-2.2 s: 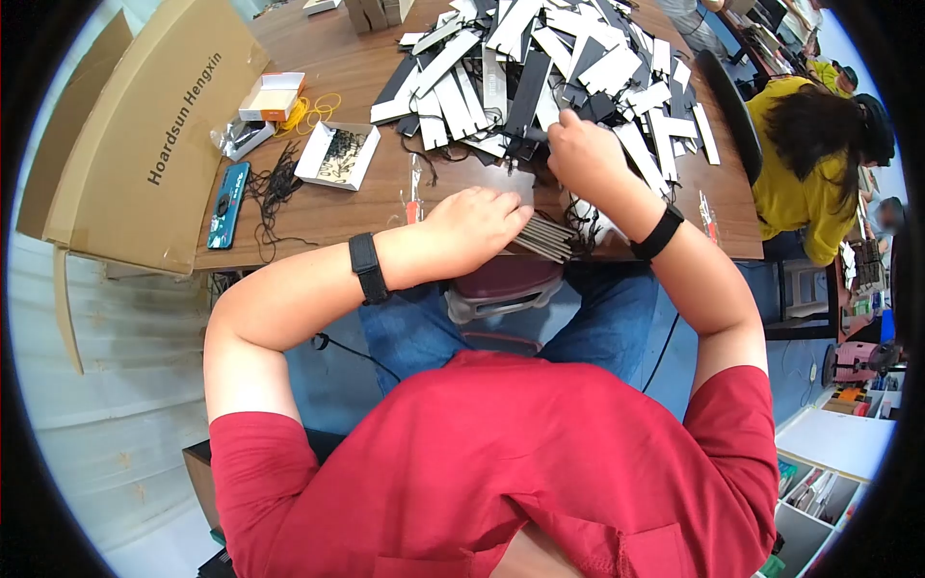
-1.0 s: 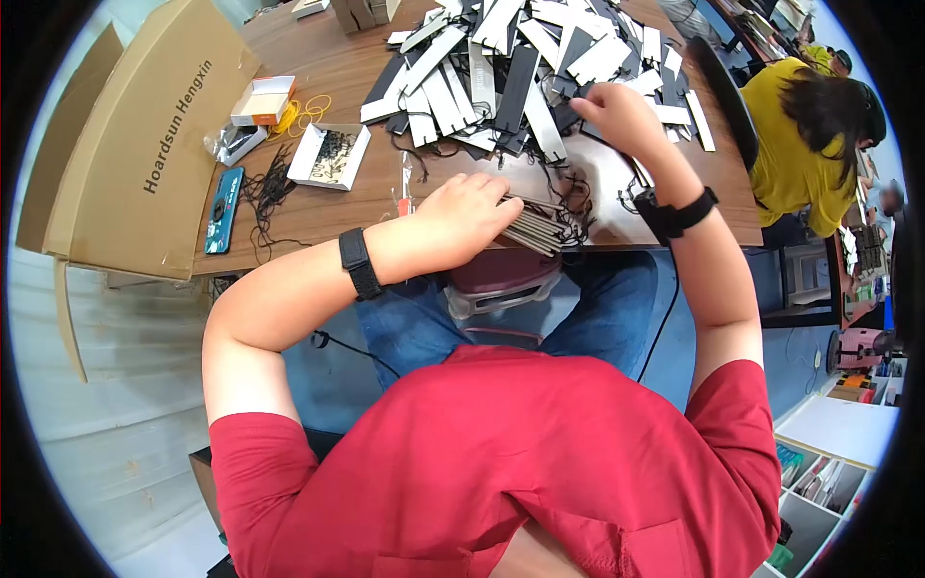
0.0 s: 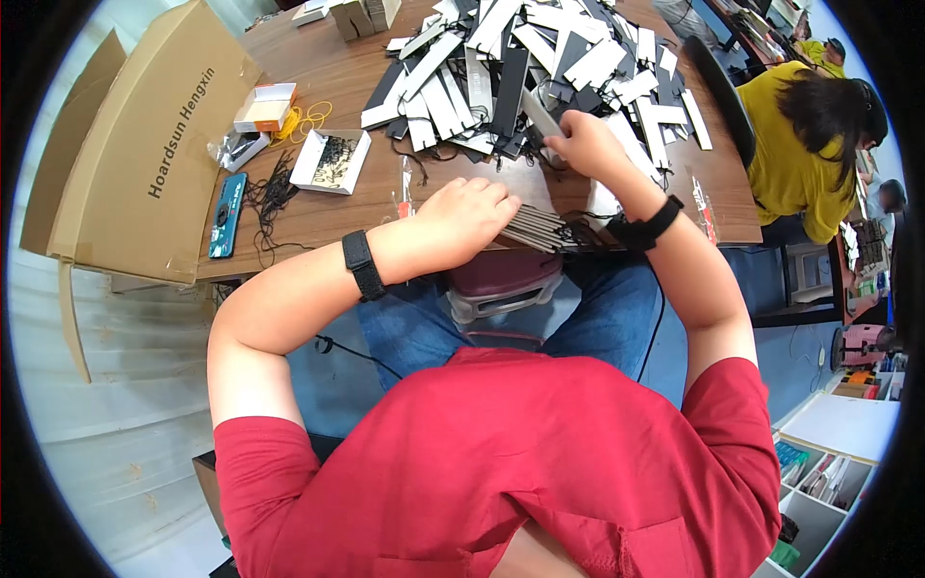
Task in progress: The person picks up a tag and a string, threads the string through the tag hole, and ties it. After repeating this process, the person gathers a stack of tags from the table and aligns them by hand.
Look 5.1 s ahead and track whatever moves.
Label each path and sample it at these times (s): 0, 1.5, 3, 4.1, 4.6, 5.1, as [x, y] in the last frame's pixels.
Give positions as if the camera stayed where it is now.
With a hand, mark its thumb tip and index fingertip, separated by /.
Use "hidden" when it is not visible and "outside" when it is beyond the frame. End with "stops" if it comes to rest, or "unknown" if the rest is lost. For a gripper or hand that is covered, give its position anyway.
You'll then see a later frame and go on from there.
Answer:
black-faced tag with string: [510, 91] [511, 93] [512, 176] hidden hidden hidden
black and white tag with string: [578, 105] [578, 105] [578, 105] [551, 99] [545, 166] [534, 184]
right hand: [548, 140]/[563, 136] [506, 109]/[543, 105] [534, 188]/[521, 178] [582, 95]/[572, 87] [566, 185]/[553, 169] [567, 182]/[552, 157]

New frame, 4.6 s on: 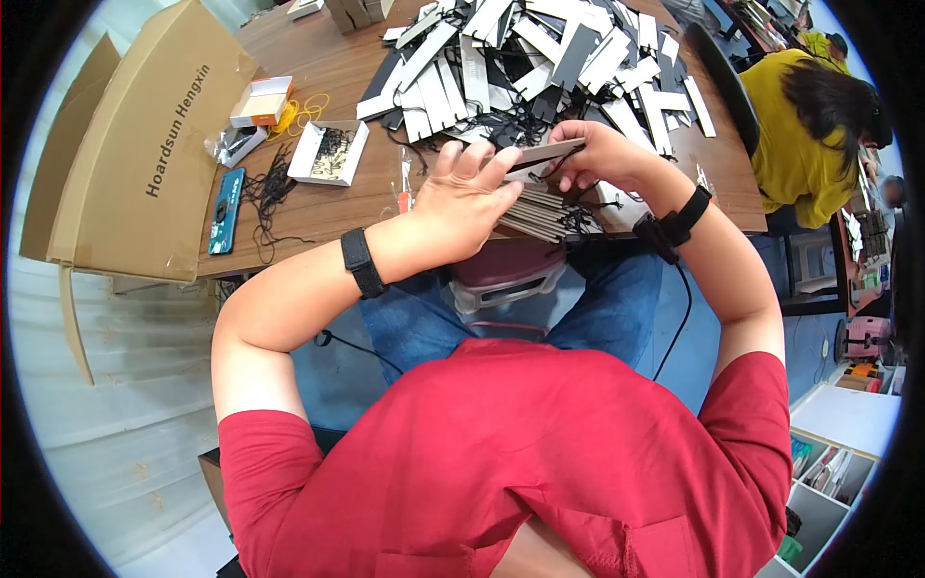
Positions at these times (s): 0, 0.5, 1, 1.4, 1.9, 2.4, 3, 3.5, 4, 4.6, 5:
black and white tag with string: [545, 153] [534, 172] [534, 165] [539, 159] hidden hidden hidden hidden hidden hidden hidden
black-faced tag with string: [575, 55] [575, 55] [575, 55] [575, 55] [575, 55] [575, 55] [575, 55] [581, 44] [532, 174] hidden hidden
white-faced tag with string: hidden hidden hidden hidden hidden hidden [548, 40] [548, 40] [548, 40] [538, 95] [518, 158]
left hand: [492, 218]/[519, 184] [493, 215]/[515, 181] [493, 217]/[512, 177] [492, 216]/[509, 176] [492, 212]/[515, 165] [492, 215]/[509, 175] [493, 217]/[513, 168] stops
right hand: [567, 173]/[554, 157] [568, 170]/[553, 144] [565, 157]/[571, 136] [626, 159]/[608, 140] [534, 171]/[525, 164] [587, 190]/[574, 183] [586, 204]/[566, 187] [582, 77]/[591, 66] [543, 178]/[534, 169] [567, 112]/[578, 107] [536, 171]/[540, 166]

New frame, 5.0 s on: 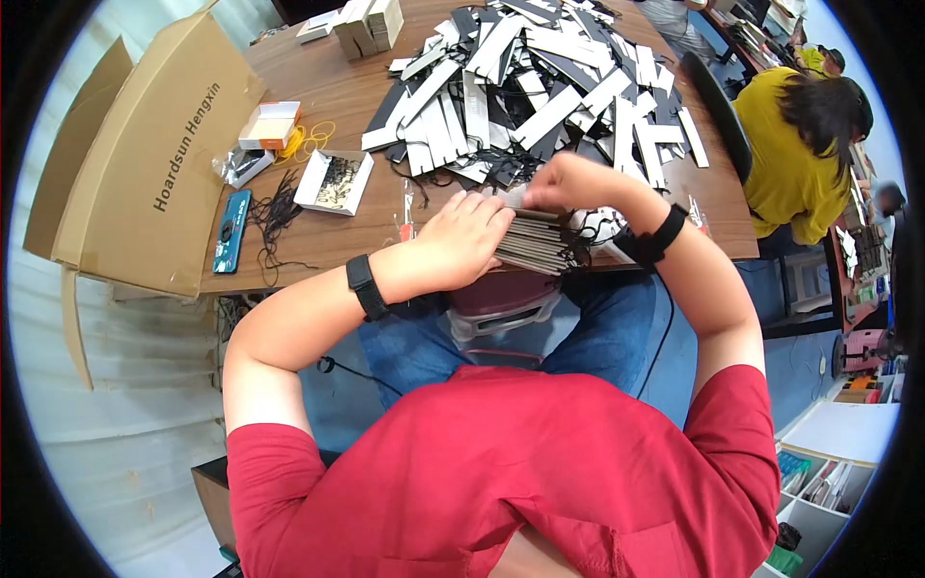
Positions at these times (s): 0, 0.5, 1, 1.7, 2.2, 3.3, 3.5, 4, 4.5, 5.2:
white-faced tag with string: [546, 117] [563, 95] [531, 145] [528, 197] [526, 205] hidden hidden hidden hidden hidden
black-faced tag with string: hidden [552, 121] [552, 121] [552, 121] [552, 121] [521, 193] hidden hidden hidden hidden
white-faced tag with string: hidden hidden hidden hidden hidden [533, 112] [533, 112] [576, 120] [515, 198] hidden
right hand: [532, 207]/[536, 201] [567, 96]/[566, 84] [567, 164]/[563, 159] [565, 207]/[548, 191] [585, 185]/[574, 183] [534, 204]/[527, 199] [527, 155]/[530, 155] [595, 134]/[607, 134] [521, 202]/[516, 196] [613, 101]/[623, 103]

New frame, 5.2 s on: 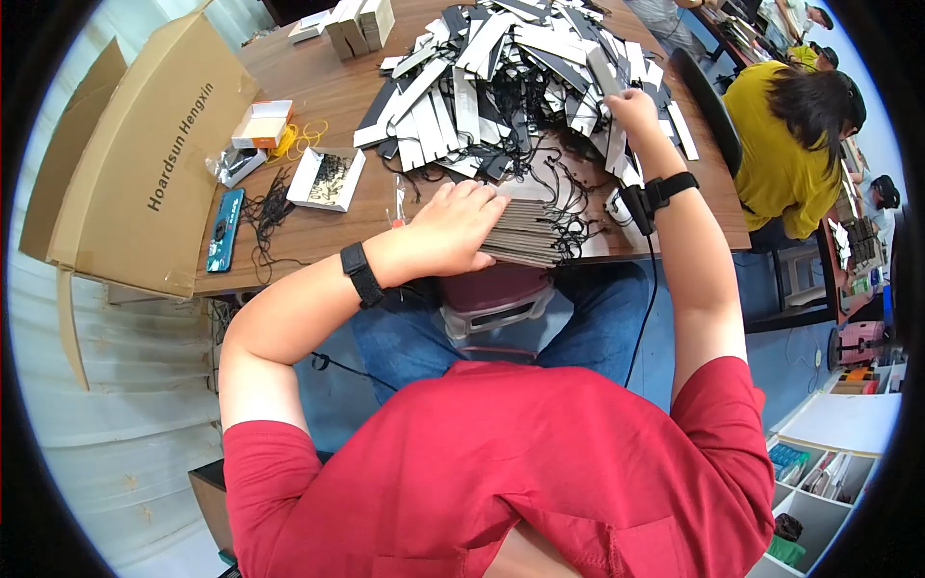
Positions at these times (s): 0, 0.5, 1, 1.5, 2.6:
white-faced tag with string: [606, 75] [515, 191] hidden hidden hidden
white-faced tag with string: [616, 142] [616, 142] [622, 132] [522, 180] hidden
right hand: [601, 96]/[612, 99] [526, 203]/[523, 191] [613, 149]/[635, 152] [512, 187]/[506, 182] [514, 192]/[499, 186]

